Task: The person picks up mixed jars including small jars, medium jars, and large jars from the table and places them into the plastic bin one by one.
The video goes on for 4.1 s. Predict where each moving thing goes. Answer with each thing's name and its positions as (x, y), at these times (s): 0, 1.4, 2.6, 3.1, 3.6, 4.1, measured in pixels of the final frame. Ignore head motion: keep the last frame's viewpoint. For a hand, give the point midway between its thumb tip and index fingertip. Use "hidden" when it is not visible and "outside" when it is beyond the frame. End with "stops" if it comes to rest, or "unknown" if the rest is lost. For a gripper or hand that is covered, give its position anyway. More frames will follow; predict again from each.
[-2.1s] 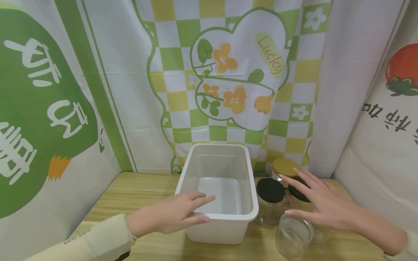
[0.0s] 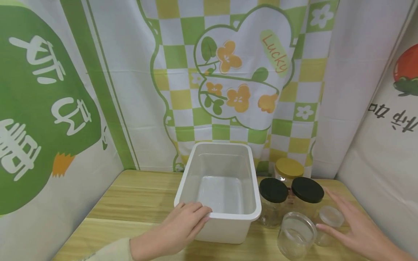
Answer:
right hand: (313, 203) (319, 209) (317, 211) (317, 215) (319, 214) (319, 212)

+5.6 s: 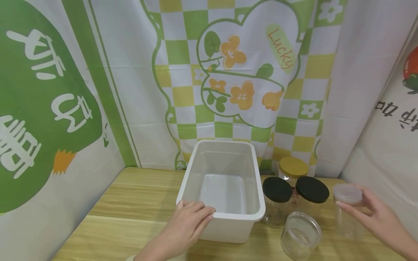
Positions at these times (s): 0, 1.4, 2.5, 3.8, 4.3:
small slim clear jar with frosted lid: (348, 210) (339, 197) (323, 188) (306, 179) (299, 177)
right hand: (333, 194) (319, 180) (303, 172) (285, 165) (278, 163)

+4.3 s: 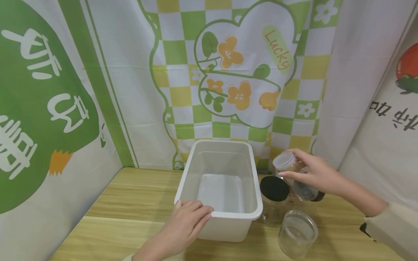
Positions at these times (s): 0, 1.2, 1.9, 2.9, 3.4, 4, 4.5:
small slim clear jar with frosted lid: (295, 175) (282, 171) (276, 167) (263, 162) (257, 160) (252, 157) (246, 154)
right hand: (275, 162) (261, 159) (254, 155) (242, 150) (237, 149) (231, 147) (227, 145)

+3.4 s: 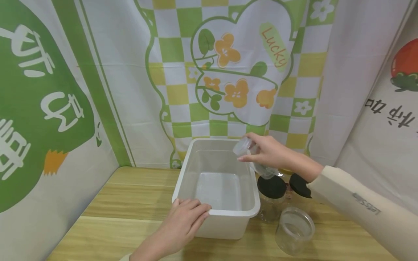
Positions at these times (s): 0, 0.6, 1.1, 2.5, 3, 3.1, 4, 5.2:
small slim clear jar with frosted lid: (255, 158) (250, 155) (243, 152) (229, 157) (224, 165) (224, 167) (221, 187) (212, 198)
right hand: (234, 147) (229, 146) (224, 143) (212, 147) (210, 153) (209, 155) (208, 160) (232, 154)

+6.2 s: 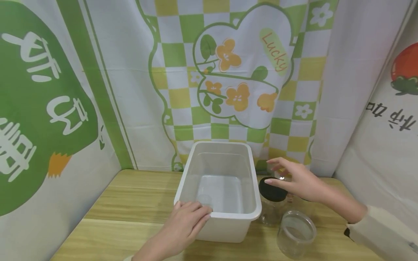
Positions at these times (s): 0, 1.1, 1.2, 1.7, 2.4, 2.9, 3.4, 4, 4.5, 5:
right hand: (259, 171) (274, 192) (275, 195) (281, 206) (290, 216) (289, 221) (288, 224) stops

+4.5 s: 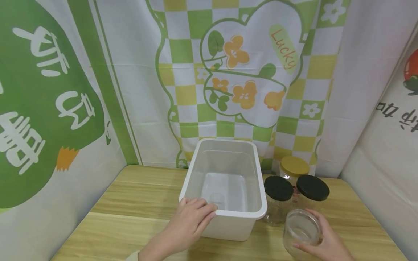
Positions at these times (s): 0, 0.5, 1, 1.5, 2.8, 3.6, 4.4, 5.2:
wide clear jar with transparent lid: (302, 233) (303, 235) (305, 235) (307, 234) (310, 229) (310, 219) (310, 209) (303, 200)
right hand: (293, 223) (292, 223) (292, 222) (294, 222) (295, 215) (296, 206) (294, 196) (285, 187)

